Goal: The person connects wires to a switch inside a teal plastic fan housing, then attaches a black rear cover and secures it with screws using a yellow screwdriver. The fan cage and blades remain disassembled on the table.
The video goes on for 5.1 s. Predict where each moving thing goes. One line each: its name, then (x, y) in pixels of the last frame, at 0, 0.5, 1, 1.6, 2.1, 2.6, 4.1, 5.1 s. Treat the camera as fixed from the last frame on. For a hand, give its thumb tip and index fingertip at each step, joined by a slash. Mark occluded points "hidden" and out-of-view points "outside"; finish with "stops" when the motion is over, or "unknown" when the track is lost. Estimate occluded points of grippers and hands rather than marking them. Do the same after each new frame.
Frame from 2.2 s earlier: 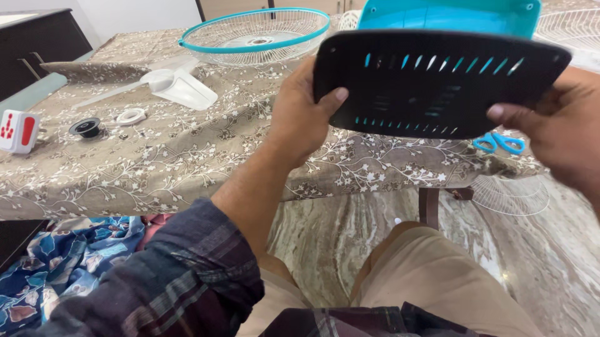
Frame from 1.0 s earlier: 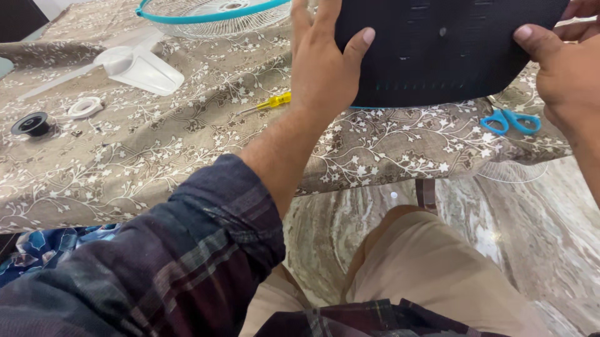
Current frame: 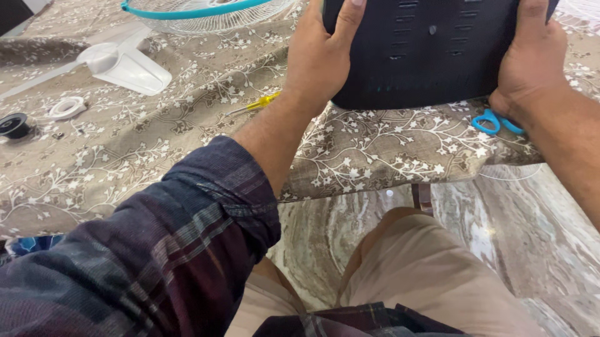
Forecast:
black plastic vented cover: (432, 30) (426, 32) (418, 33) (422, 34) (420, 33) (405, 35) (361, 37) (361, 37)
left hand: outside outside outside/(346, 6) outside/(349, 17) (355, 74)/(338, 52) (342, 74)/(326, 53) (68, 120)/(69, 120) (71, 145)/(73, 148)
right hand: outside/(501, 2) outside outside (525, 1)/outside (505, 1)/outside (472, 20)/(470, 3) (180, 125)/(169, 89) (118, 136)/(127, 129)

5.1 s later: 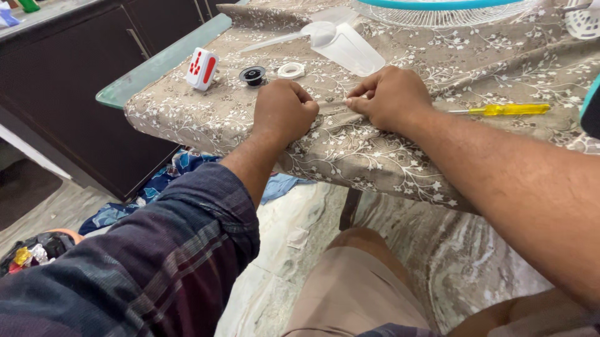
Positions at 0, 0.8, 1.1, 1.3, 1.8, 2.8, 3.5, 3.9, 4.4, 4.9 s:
black plastic vented cover: (592, 112) (592, 112) (592, 112) (592, 112) (592, 112) outside outside outside outside outside
left hand: (311, 104)/(309, 106) (319, 92)/(313, 95) (314, 89)/(309, 91) (319, 79)/(313, 81) (572, 96)/(559, 93) outside outside outside outside outside
right hand: (348, 107)/(354, 103) (378, 70)/(382, 67) (422, 92)/(408, 87) (494, 110)/(487, 103) outside outside outside outside outside outside

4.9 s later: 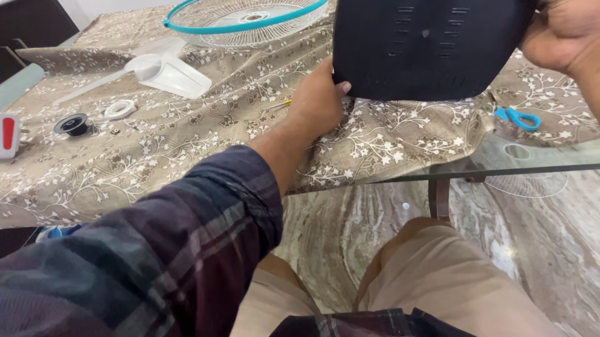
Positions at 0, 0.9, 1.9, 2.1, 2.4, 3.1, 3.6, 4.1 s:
yellow screwdriver: (284, 104) hidden (300, 119) (330, 118) (349, 98) (343, 108) (344, 107) (356, 110)
left hand: (345, 87)/(341, 65) (338, 92)/(334, 68) (292, 108)/(297, 101) (321, 103)/(326, 94) (328, 86)/(308, 33) (345, 93)/(348, 70) (345, 90)/(347, 69) (343, 88)/(343, 70)
right hand: outside (464, 73)/(520, 46) (440, 79)/(459, 66) (348, 103)/(360, 107) (351, 101)/(349, 102) (359, 114)/(363, 108) (363, 111)/(363, 107) (362, 94)/(359, 105)

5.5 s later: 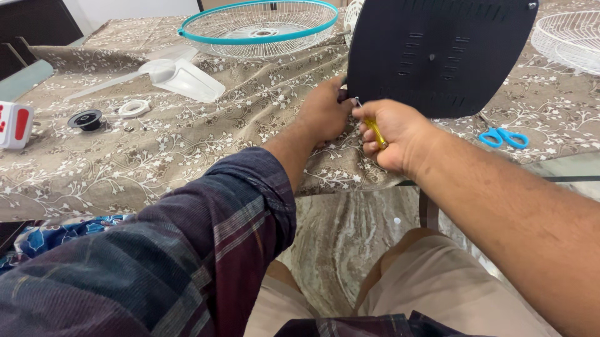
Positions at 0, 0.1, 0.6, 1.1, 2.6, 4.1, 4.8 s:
yellow screwdriver: (371, 126) (370, 129) (369, 128) (368, 129) (370, 132) (367, 134) (389, 123)
right hand: (362, 104)/(361, 114) (363, 107)/(359, 119) (367, 108)/(358, 121) (365, 107)/(358, 119) (357, 110)/(357, 120) (362, 111)/(356, 121) (377, 105)/(371, 114)

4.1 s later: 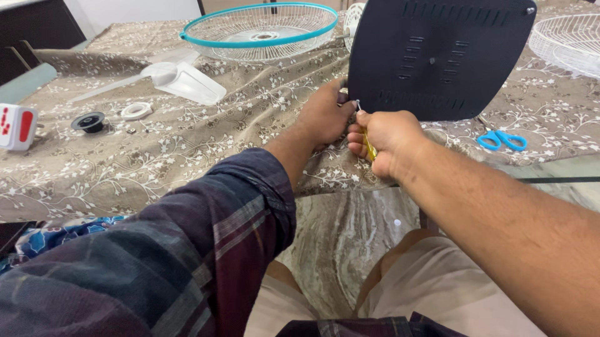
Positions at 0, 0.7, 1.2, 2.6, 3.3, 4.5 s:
yellow screwdriver: (366, 136) (388, 124) (548, 45) (551, 23) stops
right hand: (360, 113)/(355, 123) (376, 107)/(370, 116) (537, 57)/(541, 44) (557, 29)/(562, 47) (558, 22)/(578, 37) (549, 39)/(566, 30)

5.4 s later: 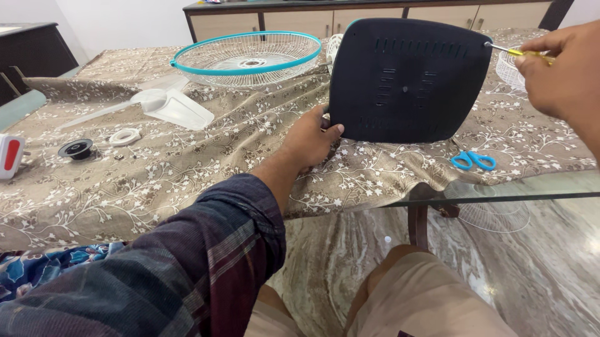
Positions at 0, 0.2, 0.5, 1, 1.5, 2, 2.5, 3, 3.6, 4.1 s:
yellow screwdriver: (517, 53) (511, 54) (509, 54) (510, 52) (516, 53) (519, 53) (521, 59) (516, 51) (527, 59) (526, 98)
left hand: (340, 129)/(334, 108) (340, 129)/(334, 109) (340, 129)/(334, 107) (342, 128)/(334, 107) (344, 128)/(335, 106) (344, 127)/(337, 107) (347, 127)/(338, 107) (347, 127)/(339, 106) (347, 128)/(340, 108) (342, 126)/(329, 97)
right hand: (519, 55)/(522, 53) (519, 59)/(531, 58) (515, 57)/(530, 66) (515, 55)/(526, 71) (520, 59)/(531, 67) (516, 60)/(530, 60) (529, 45)/(518, 64) (517, 54)/(529, 63) (530, 43)/(519, 56) (512, 67)/(509, 92)

